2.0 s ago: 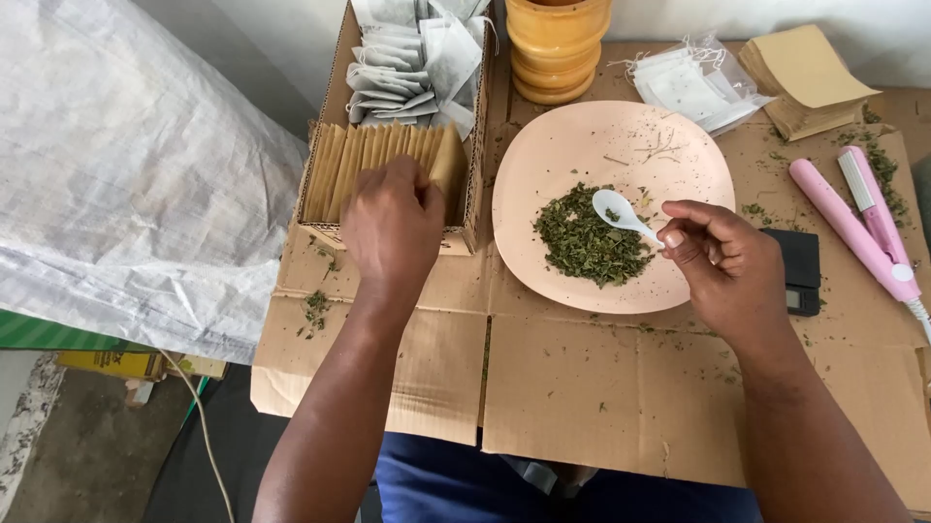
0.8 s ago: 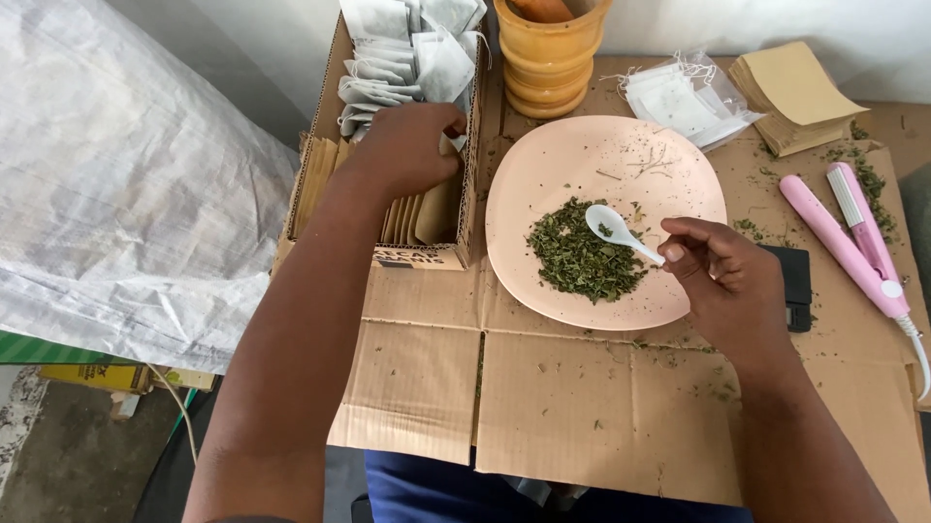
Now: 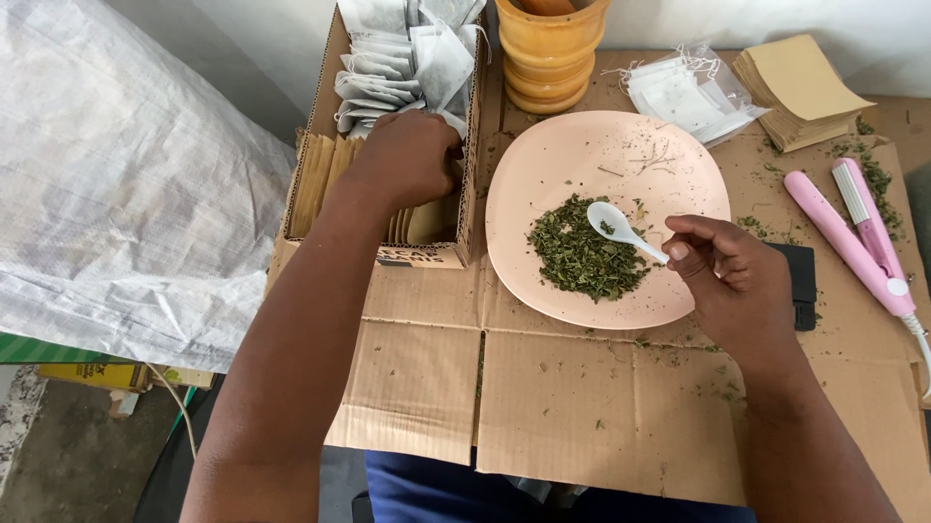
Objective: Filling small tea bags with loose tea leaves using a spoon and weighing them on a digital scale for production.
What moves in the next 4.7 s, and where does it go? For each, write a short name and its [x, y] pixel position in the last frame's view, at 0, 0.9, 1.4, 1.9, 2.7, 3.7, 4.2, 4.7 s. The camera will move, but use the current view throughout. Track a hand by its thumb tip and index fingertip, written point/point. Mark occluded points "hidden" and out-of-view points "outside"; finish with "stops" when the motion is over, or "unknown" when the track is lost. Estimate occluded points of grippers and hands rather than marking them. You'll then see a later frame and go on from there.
white plastic spoon: [636, 240] [633, 239] [633, 240] [633, 238] [627, 219] stops
left hand: [439, 175]/[436, 168] [433, 183]/[445, 141] [442, 186]/[454, 145] [431, 127]/[435, 101] [313, 24]/[305, 17] [344, 113]/[347, 106] outside [577, 143]/[573, 117]
right hand: [674, 248]/[674, 223] [673, 248]/[673, 226] [674, 249]/[673, 225] [677, 246]/[676, 224] [613, 281]/[606, 258] [585, 271]/[585, 242] [592, 269]/[591, 239] [637, 240]/[647, 202]

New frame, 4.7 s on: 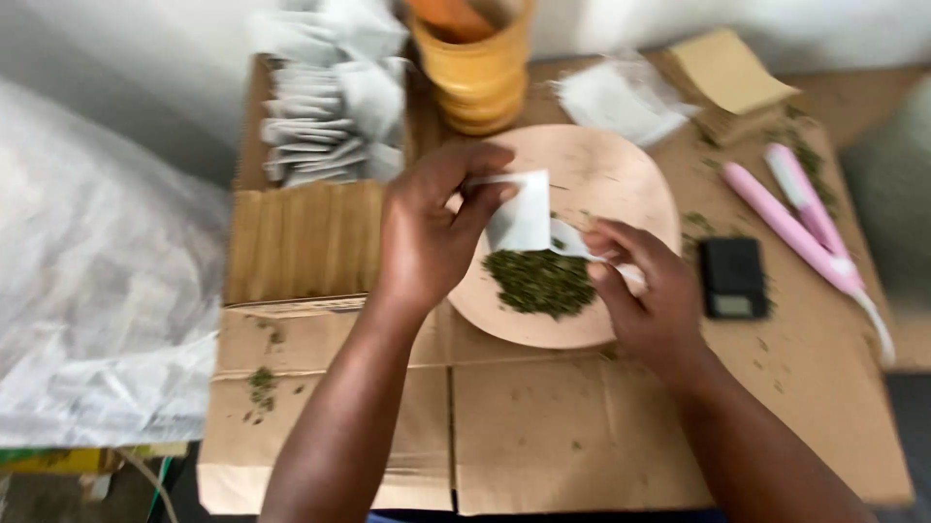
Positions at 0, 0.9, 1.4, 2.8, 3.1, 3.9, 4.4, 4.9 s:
white drawstring tea bag: [519, 211] [579, 256] [574, 269] [569, 265] [570, 260] [578, 271] [586, 276] [592, 270]
left hand: [514, 178]/[506, 153] [583, 268]/[571, 218] [584, 266]/[570, 247] [579, 265]/[567, 244] [582, 265]/[571, 242] [574, 259]/[574, 247] [580, 258]/[588, 253] [602, 289]/[592, 245]
right hand: [591, 263]/[596, 223] [601, 269]/[604, 238] [597, 271]/[604, 231] [604, 276]/[604, 250] [606, 276]/[609, 250] [599, 279]/[602, 261] [599, 277]/[602, 258] [622, 264]/[629, 246]

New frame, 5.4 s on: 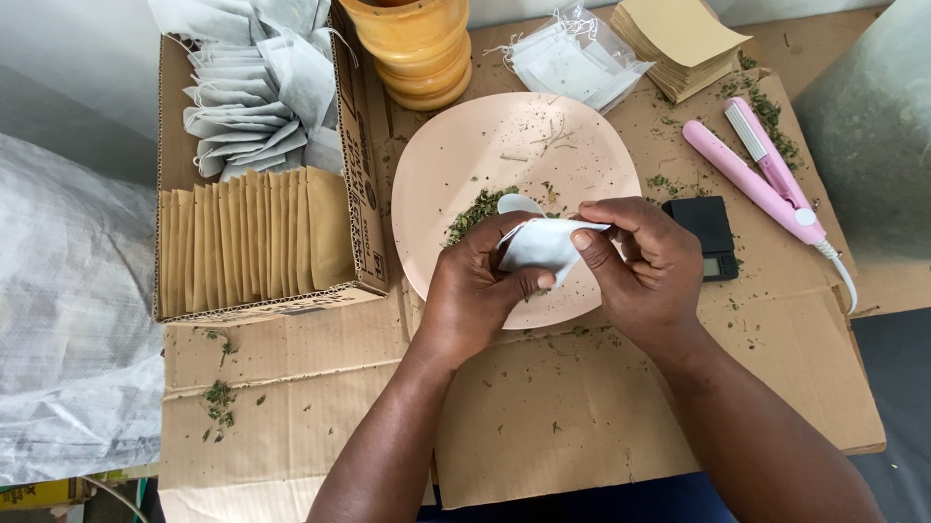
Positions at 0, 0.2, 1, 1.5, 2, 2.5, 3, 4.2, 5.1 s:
white drawstring tea bag: [544, 245] [542, 245] [542, 251] [531, 241] [536, 240] [534, 239] [510, 227] stops
left hand: [559, 278]/[544, 220] [558, 277]/[540, 218] [541, 255]/[530, 246] [514, 238]/[516, 233] [542, 256]/[533, 223] [531, 243]/[527, 229] [512, 231]/[511, 221] [507, 229]/[503, 221] [507, 230]/[503, 221]
right hand: [580, 233]/[586, 213] [575, 235]/[584, 214] [567, 241]/[572, 217] [566, 241]/[573, 209] [569, 237]/[570, 218] [593, 214]/[595, 195] [787, 275]/[782, 257] [756, 292]/[771, 252] [762, 288]/[768, 254]

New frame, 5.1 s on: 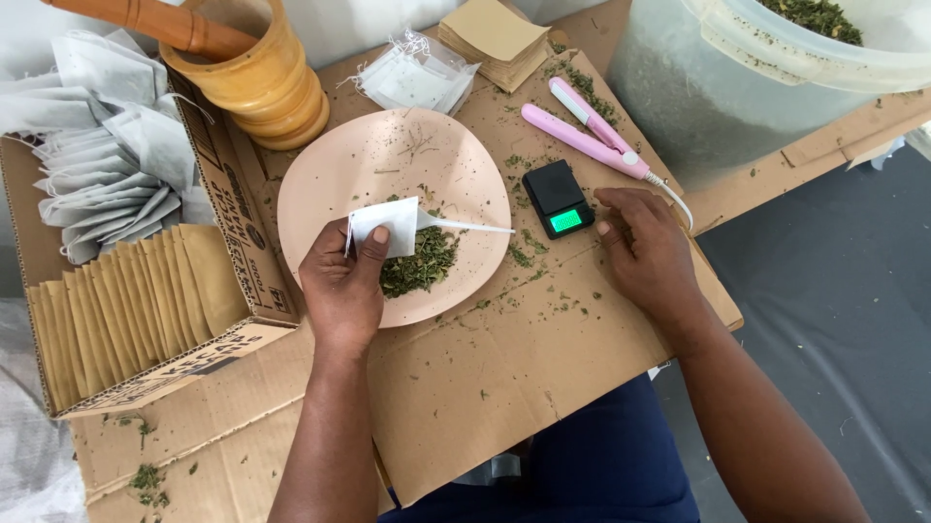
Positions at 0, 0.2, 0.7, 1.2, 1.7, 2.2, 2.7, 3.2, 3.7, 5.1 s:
white drawstring tea bag: [384, 228] [384, 228] [386, 229] [389, 232] [431, 222] [550, 178] [551, 179] [553, 179] [553, 179] [559, 173]
left hand: [380, 228]/[376, 222] [382, 229]/[378, 223] [384, 231]/[379, 223] [384, 232]/[384, 222] [409, 242]/[395, 212] [408, 247]/[405, 216] stops
right hand: [603, 220]/[599, 191] [603, 220]/[599, 192] [604, 219]/[602, 191] [449, 257]/[445, 226] [464, 230]/[458, 204] [572, 184]/[571, 151] [580, 182]/[580, 155] [608, 170]/[608, 155] [607, 168]/[607, 157] [589, 176]/[585, 157]

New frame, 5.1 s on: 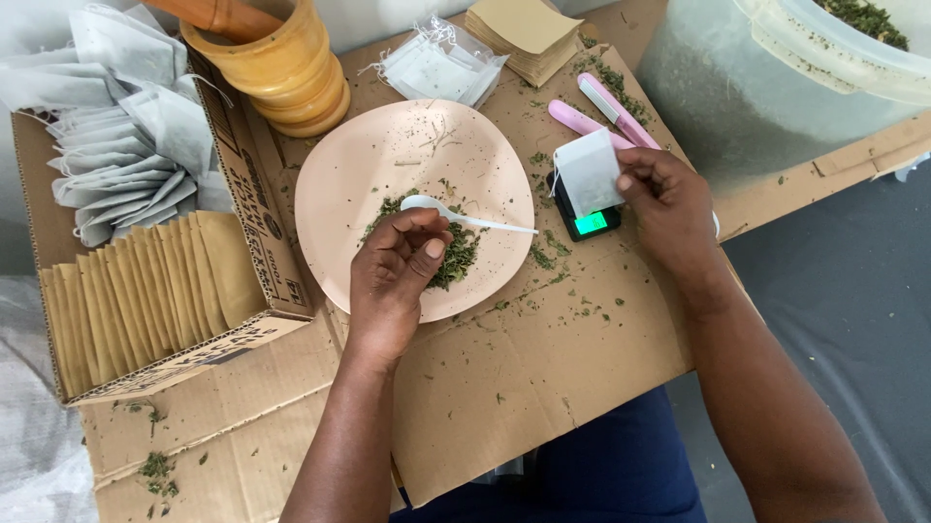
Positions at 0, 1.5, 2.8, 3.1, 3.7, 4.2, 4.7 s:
white plastic spoon: [465, 219] [452, 220] [434, 206] [442, 193] [471, 162] stops
white drawstring tea bag: [589, 173] [364, 223] [404, 237] [406, 237] [411, 198] stops
left hand: [438, 242]/[435, 214] [347, 216]/[348, 215] [387, 230]/[389, 207] [387, 226]/[392, 214] [393, 226]/[360, 188] [392, 226]/[362, 191] [394, 226]/[373, 193]
right hand: [621, 177]/[618, 157] [479, 233]/[475, 223] [464, 208]/[427, 184] [457, 191]/[448, 169] [500, 142]/[496, 144] [495, 150]/[491, 152] [503, 141]/[496, 147]

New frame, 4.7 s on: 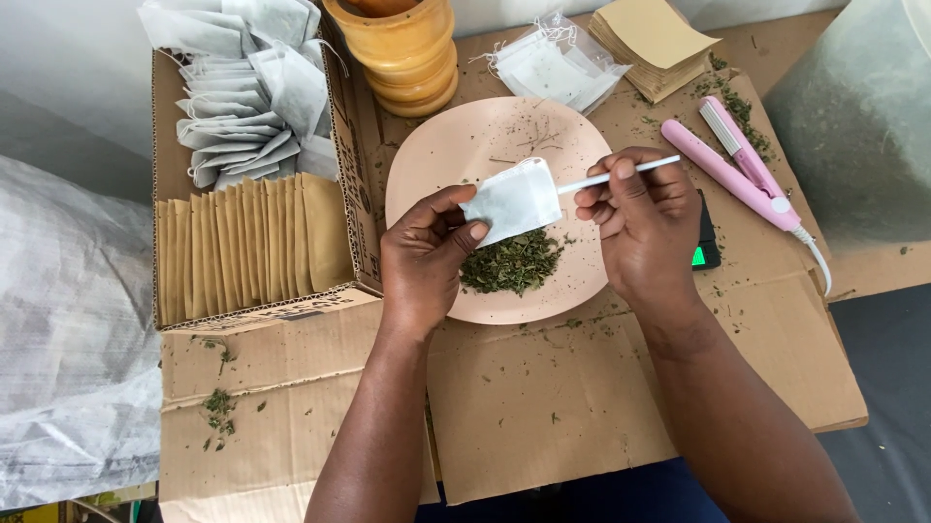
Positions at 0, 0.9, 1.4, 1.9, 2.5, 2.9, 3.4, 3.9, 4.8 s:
white plastic spoon: [582, 183] [601, 166] [600, 170] [552, 233] [540, 240] hidden hidden hidden hidden
white drawstring tea bag: [512, 202] [493, 200] [450, 188] [447, 188] [481, 199] [505, 205] [515, 207] [519, 197] [513, 212]
left hand: [487, 227]/[473, 190] [472, 221]/[447, 171] [461, 221]/[441, 182] [459, 219]/[441, 186] [487, 231]/[469, 196] [499, 232]/[483, 198] [476, 217]/[470, 214] [512, 241]/[506, 232] [466, 220]/[462, 213]
right hand: [624, 161]/[613, 165] [657, 144]/[646, 148] [654, 153]/[651, 158] [582, 232]/[587, 223] [546, 239]/[554, 214] [530, 215]/[527, 209] [538, 216]/[540, 216] [537, 213]/[536, 212] [536, 225]/[535, 222]

